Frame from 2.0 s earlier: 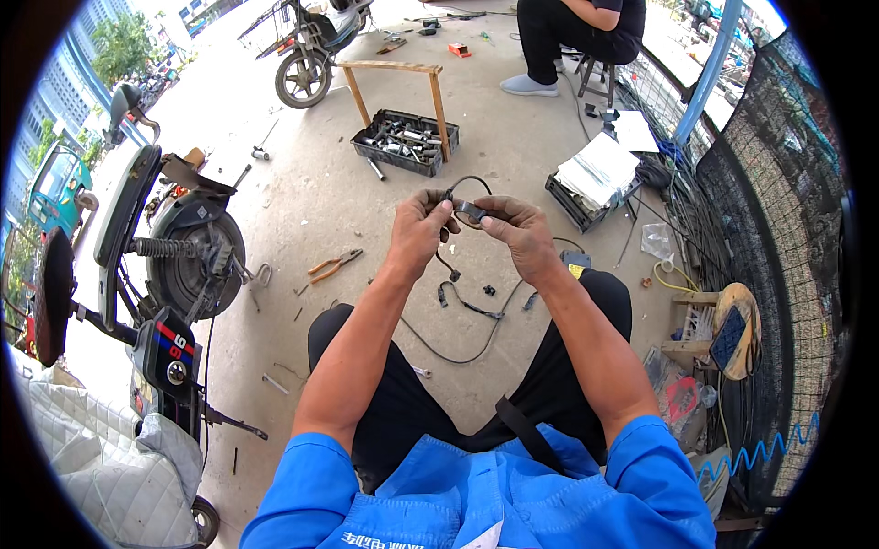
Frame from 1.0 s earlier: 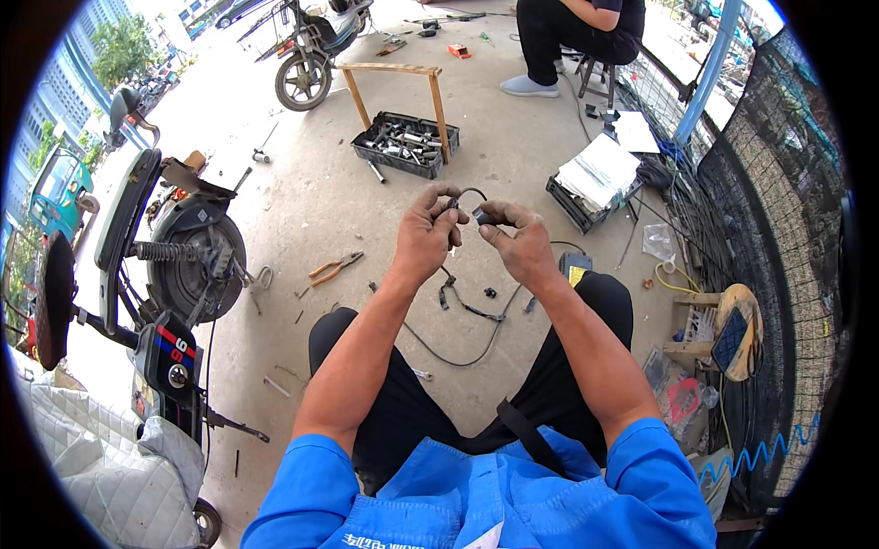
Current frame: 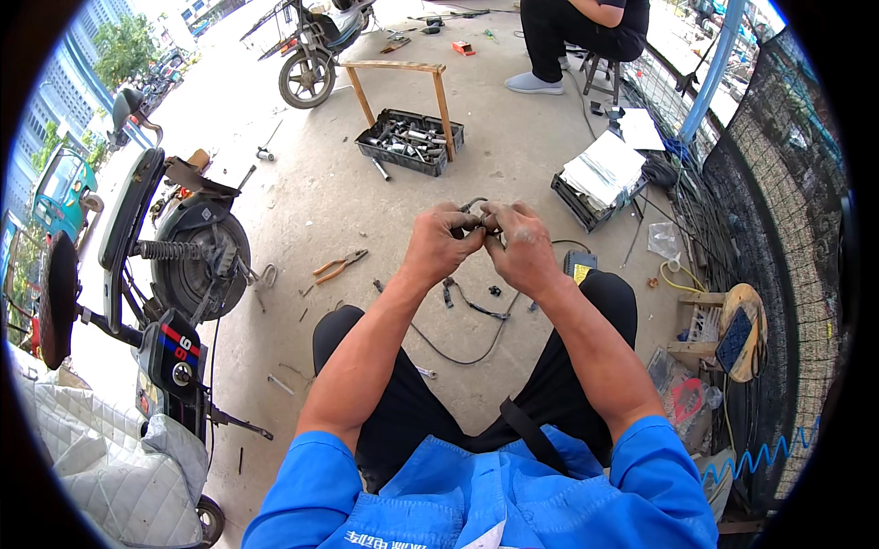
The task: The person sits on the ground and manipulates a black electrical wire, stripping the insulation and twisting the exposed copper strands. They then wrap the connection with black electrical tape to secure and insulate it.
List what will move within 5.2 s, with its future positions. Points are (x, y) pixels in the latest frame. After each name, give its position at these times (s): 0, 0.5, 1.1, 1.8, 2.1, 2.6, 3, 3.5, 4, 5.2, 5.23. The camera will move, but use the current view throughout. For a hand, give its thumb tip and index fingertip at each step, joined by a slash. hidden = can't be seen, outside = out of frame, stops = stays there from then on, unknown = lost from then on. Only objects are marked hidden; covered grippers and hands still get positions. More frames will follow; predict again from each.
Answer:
black electrical tape roll: (489, 229) (490, 233) (491, 232) (496, 225) (495, 227) (492, 233) (483, 232) (481, 235) (482, 243) (506, 240) (507, 242)
short black cable with connectors: (463, 210) (466, 212) (468, 212) (464, 205) (465, 210) (467, 214) (462, 213) (459, 212) (469, 218) (480, 218) (480, 217)
left hand: (480, 232)/(481, 221) (475, 233)/(482, 223) (477, 234)/(480, 226) (468, 222)/(467, 220) (480, 229)/(473, 226) (470, 229)/(469, 227) (468, 227)/(466, 228) (463, 224)/(460, 226) (471, 232)/(468, 233) (479, 234)/(475, 227) (477, 234)/(474, 221)
right hand: (491, 235)/(485, 210) (489, 238)/(484, 212) (491, 239)/(487, 214) (494, 238)/(495, 213) (489, 241)/(493, 215) (474, 240)/(484, 236) (475, 238)/(480, 241) (488, 249)/(490, 253) (487, 249)/(480, 246) (507, 216)/(494, 221) (507, 215)/(494, 221)

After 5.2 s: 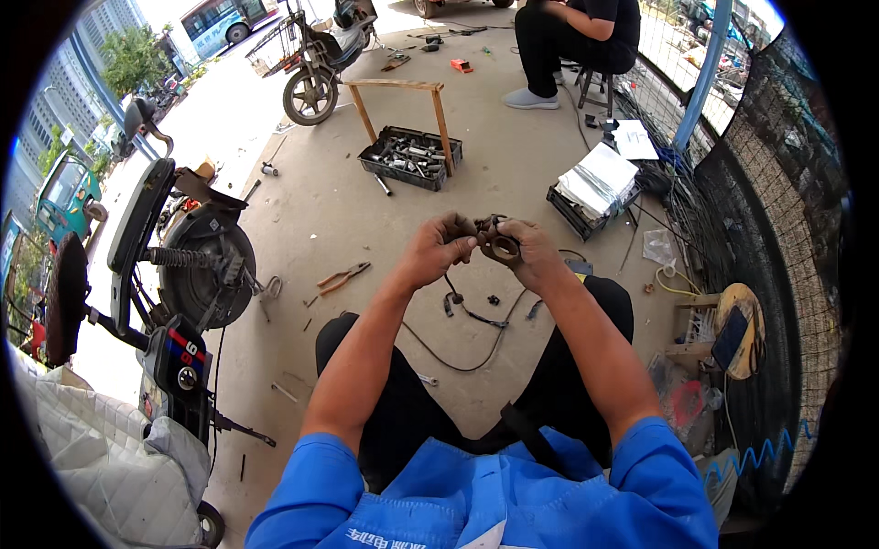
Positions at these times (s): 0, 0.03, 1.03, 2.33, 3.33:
black electrical tape roll: (503, 247) (503, 249) (488, 244) (491, 247) (484, 240)
left hand: (477, 241)/(474, 235) (475, 241)/(472, 230) (473, 235)/(476, 233) (476, 231)/(479, 232) (461, 232)/(463, 224)
right hand: (503, 224)/(491, 229) (503, 223)/(491, 228) (484, 233)/(481, 242) (485, 222)/(479, 237) (483, 256)/(483, 248)

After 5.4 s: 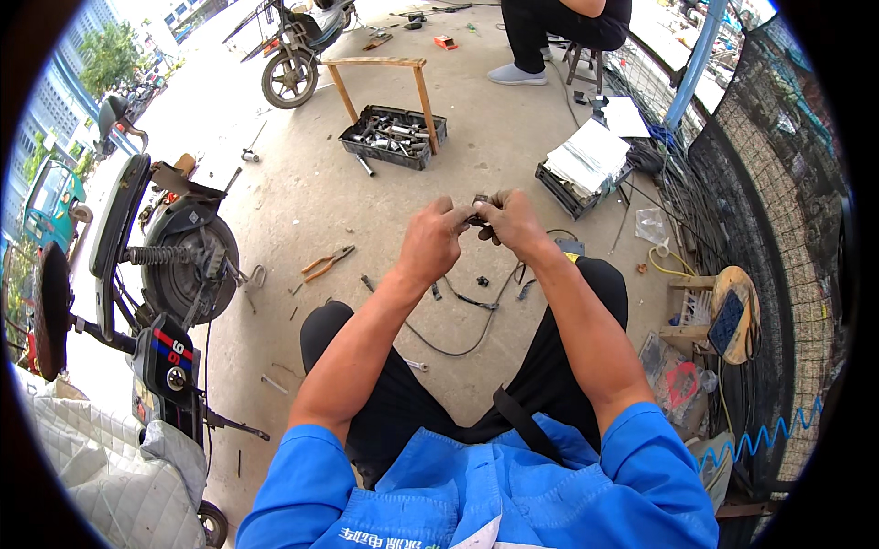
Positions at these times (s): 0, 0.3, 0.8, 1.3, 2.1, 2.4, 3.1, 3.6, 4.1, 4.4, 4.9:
black electrical tape roll: (479, 207) (464, 224) (463, 224) (462, 236) (481, 201) (466, 223) (463, 235) (484, 206) (474, 215) (458, 208) (466, 227)
left hand: (462, 226)/(470, 210) (456, 221)/(460, 213) (447, 215)/(447, 212) (442, 214)/(442, 211) (460, 228)/(464, 218) (456, 217)/(462, 208) (452, 209)/(451, 211) (456, 212)/(455, 209) (461, 215)/(460, 212) (449, 205)/(451, 208) (452, 211)/(452, 207)
right hand: (478, 203)/(480, 215) (479, 208)/(485, 219) (454, 238)/(464, 234) (456, 233)/(466, 247) (476, 203)/(477, 206) (480, 203)/(486, 211) (459, 231)/(465, 242) (496, 190)/(489, 203) (488, 189)/(493, 209) (465, 219)/(472, 229) (463, 220)/(466, 238)

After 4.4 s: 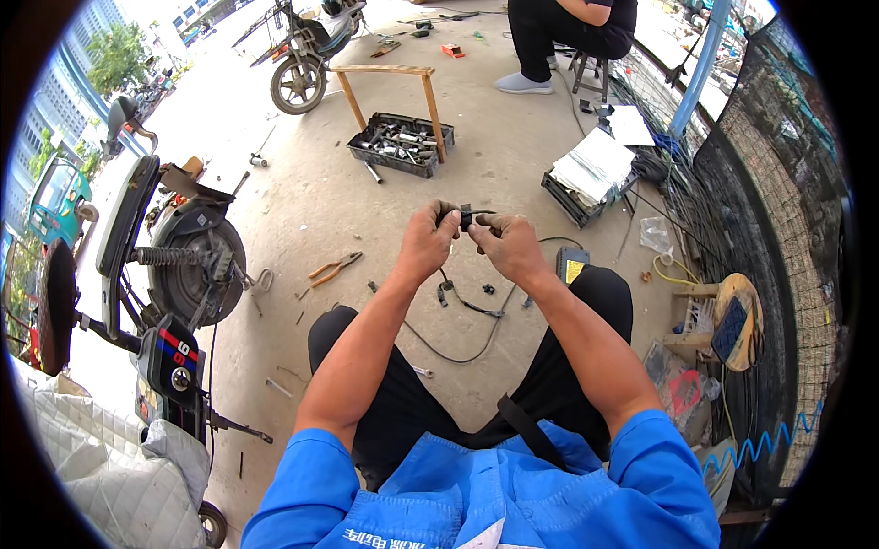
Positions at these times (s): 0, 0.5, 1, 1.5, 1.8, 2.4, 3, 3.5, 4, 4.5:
black electrical tape roll: (466, 217) (473, 236) (483, 224) (481, 208) (471, 210) (472, 225) (475, 241) (477, 227) (457, 226) (438, 220)
short black cable with connectors: (474, 214) (470, 222) (465, 219) (477, 225) (476, 220) (474, 220) (474, 225) (481, 215) (472, 227) (461, 238)
left hand: (456, 214)/(458, 217) (460, 219)/(459, 215) (458, 218)/(461, 214) (470, 229)/(467, 225) (467, 223)/(461, 224) (467, 232)/(468, 213) (477, 249)/(474, 229) (471, 235)/(475, 213) (451, 215)/(456, 217) (438, 204)/(444, 217)
right hand: (473, 227)/(478, 238) (471, 229)/(473, 246) (496, 210)/(494, 220) (484, 207)/(483, 211) (485, 213)/(495, 214) (482, 226)/(486, 223) (483, 220)/(486, 222) (486, 219)/(485, 220) (482, 229)/(481, 227) (478, 239)/(477, 234)

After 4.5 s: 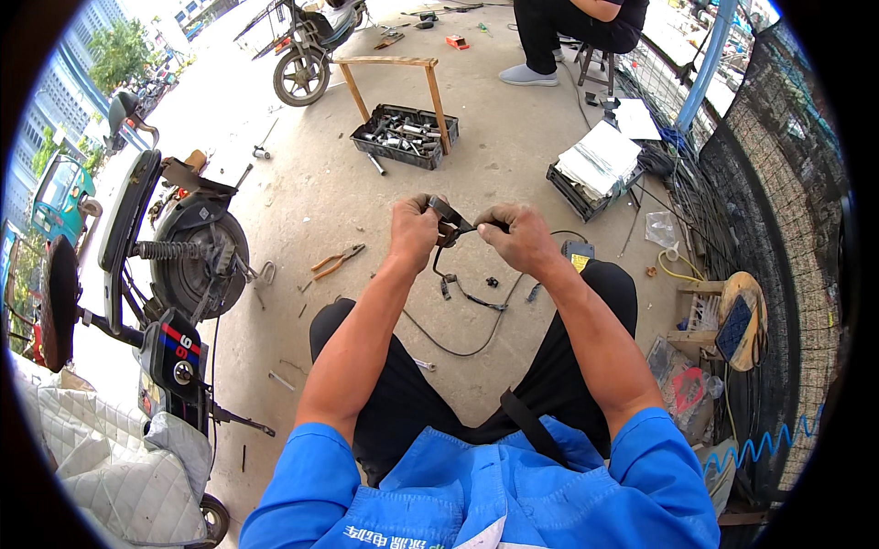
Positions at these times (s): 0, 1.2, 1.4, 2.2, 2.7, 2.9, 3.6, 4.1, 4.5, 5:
black electrical tape roll: (442, 211) (478, 235) (478, 234) (484, 236) (466, 219) (463, 220) (445, 214) (445, 213) (459, 214) (474, 221)
short black cable with connectors: (466, 229) (483, 215) (480, 211) (485, 214) (481, 220) (479, 221) (468, 229) (463, 233) (470, 225) (480, 216)
left hand: (442, 195)/(448, 208) (477, 227)/(482, 217) (471, 221)/(479, 211) (471, 232)/(482, 216) (465, 215)/(469, 215) (459, 214)/(466, 216) (443, 201)/(450, 205) (441, 203)/(446, 207) (456, 212)/(454, 209) (469, 212)/(471, 215)
right hand: (482, 231)/(481, 225) (491, 215)/(495, 212) (490, 213)/(494, 211) (490, 212)/(490, 219) (485, 214)/(486, 219) (486, 217)/(486, 223) (479, 233)/(477, 230) (472, 239)/(470, 231) (482, 228)/(481, 227) (488, 220)/(486, 222)

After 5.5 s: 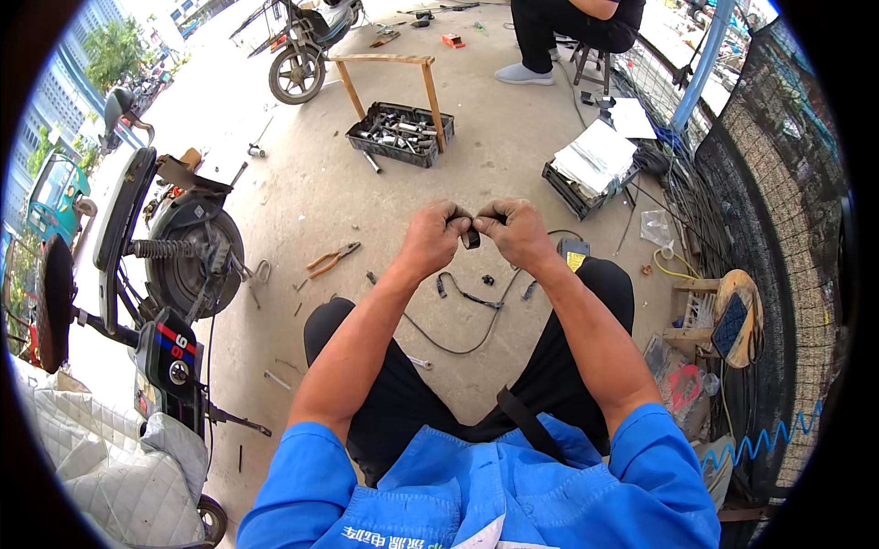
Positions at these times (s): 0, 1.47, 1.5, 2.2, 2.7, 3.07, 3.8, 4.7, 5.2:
black electrical tape roll: (471, 236) (457, 213) (453, 211) (452, 215) (457, 217) (471, 229) (474, 230) (451, 222) (471, 207)
short black cable with connectors: (472, 218) (470, 226) (468, 227) (456, 230) (472, 213) (473, 214) (482, 214) (457, 235) (459, 214)
left hand: (464, 221)/(462, 222) (452, 204)/(456, 204) (450, 202)/(454, 203) (453, 207)/(447, 216) (470, 224)/(475, 206) (467, 229)/(478, 209) (462, 225)/(471, 219) (458, 207)/(450, 220) (458, 217)/(465, 195)
right hand: (478, 224)/(481, 222) (474, 223)/(474, 228) (474, 224)/(473, 228) (465, 229)/(466, 232) (476, 211)/(478, 225) (482, 204)/(486, 222) (484, 209)/(486, 222) (462, 237)/(466, 239) (484, 204)/(490, 218)

